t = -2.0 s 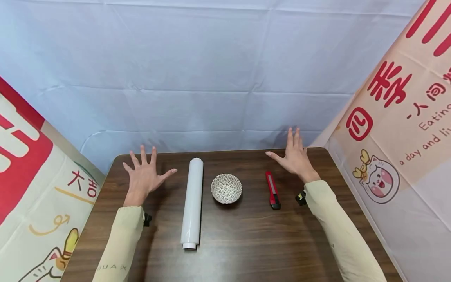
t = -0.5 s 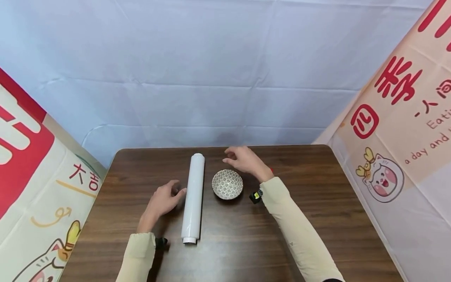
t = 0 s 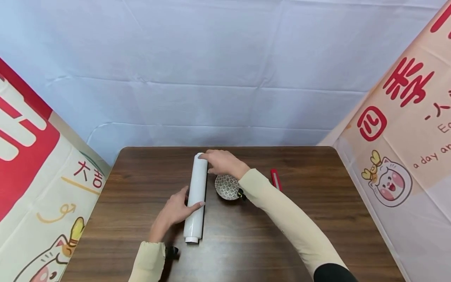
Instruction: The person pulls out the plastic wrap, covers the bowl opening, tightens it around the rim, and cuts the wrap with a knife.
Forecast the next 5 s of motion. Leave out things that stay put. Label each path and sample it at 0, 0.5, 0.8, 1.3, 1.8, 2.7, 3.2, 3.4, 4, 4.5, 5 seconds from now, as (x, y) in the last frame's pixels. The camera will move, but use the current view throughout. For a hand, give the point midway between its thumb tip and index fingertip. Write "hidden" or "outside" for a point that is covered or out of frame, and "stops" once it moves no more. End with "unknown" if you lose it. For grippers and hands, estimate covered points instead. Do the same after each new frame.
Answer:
white roll of plastic wrap: (196, 197) (197, 198) (197, 198) (192, 198) (194, 186) (224, 155) (227, 162) stops
left hand: (200, 193) (202, 200) (204, 202) (201, 196) (200, 183) (217, 157) (217, 160) (216, 161) (214, 159) stops
right hand: (209, 165) (204, 176) (203, 178) (202, 173) (214, 164) (247, 154) (250, 161) (249, 162) (249, 162) (250, 160) (253, 160)

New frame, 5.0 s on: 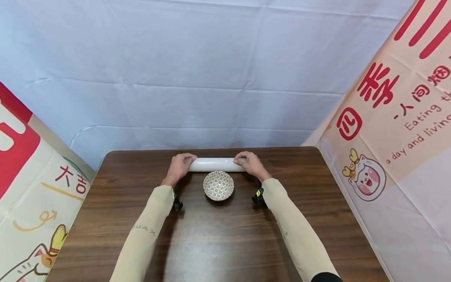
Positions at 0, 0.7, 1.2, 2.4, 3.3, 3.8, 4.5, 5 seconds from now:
left hand: (201, 157) (201, 164) (204, 161) (211, 157) (203, 160) (200, 159) (199, 153) (198, 147)
right hand: (240, 160) (241, 162) (240, 163) (242, 157) (247, 153) (248, 159) (250, 152) (250, 147)

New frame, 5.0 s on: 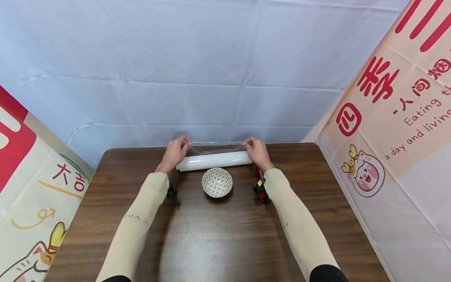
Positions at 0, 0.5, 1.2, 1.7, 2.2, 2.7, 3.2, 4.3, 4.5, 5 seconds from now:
left hand: (196, 143) (196, 136) (194, 124) (194, 116) (192, 109) (189, 102) (189, 94) (186, 85) (189, 90) (188, 91)
right hand: (248, 144) (249, 138) (249, 128) (251, 122) (251, 115) (252, 108) (255, 101) (255, 93) (257, 98) (259, 98)

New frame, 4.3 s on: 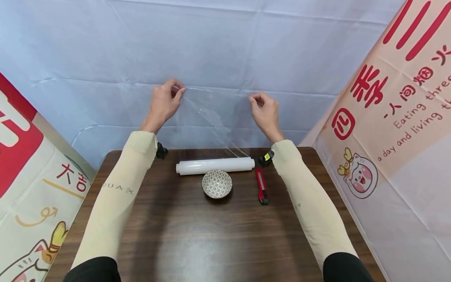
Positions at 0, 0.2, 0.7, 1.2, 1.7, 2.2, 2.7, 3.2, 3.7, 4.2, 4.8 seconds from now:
left hand: (190, 90) (192, 94) (192, 96) (192, 120) (192, 149) (191, 168) (195, 185) (194, 203) (194, 210) (197, 218) (199, 224)
right hand: (255, 98) (256, 103) (258, 102) (261, 123) (265, 147) (266, 163) (268, 180) (267, 199) (266, 205) (265, 212) (264, 218)

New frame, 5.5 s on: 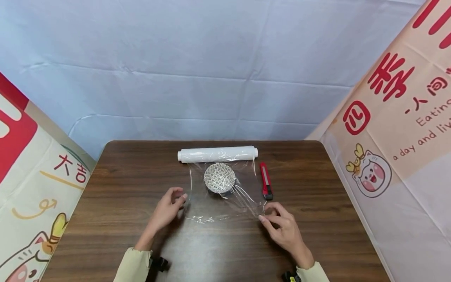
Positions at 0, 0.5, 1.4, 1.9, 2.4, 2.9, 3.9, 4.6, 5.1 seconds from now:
left hand: (190, 191) (194, 171) (199, 184) (193, 179) (189, 183) (190, 170) (206, 177) (211, 182) (207, 180)
right hand: (266, 218) (264, 181) (258, 175) (258, 176) (257, 180) (254, 169) (241, 173) (237, 176) (241, 174)

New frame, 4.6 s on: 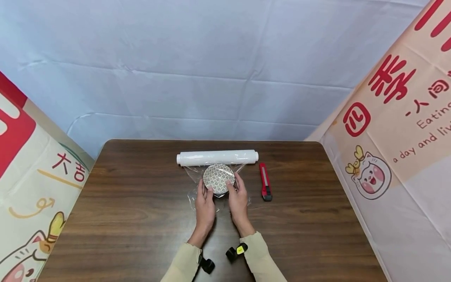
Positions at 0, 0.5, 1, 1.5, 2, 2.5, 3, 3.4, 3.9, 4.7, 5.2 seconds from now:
left hand: (211, 182) (207, 180) (207, 176) (209, 176) (208, 177) (212, 200) (205, 188) (196, 182) (206, 173) (202, 172) (210, 174)
right hand: (237, 176) (241, 175) (239, 173) (239, 173) (243, 173) (238, 200) (242, 186) (248, 184) (240, 176) (243, 174) (235, 174)

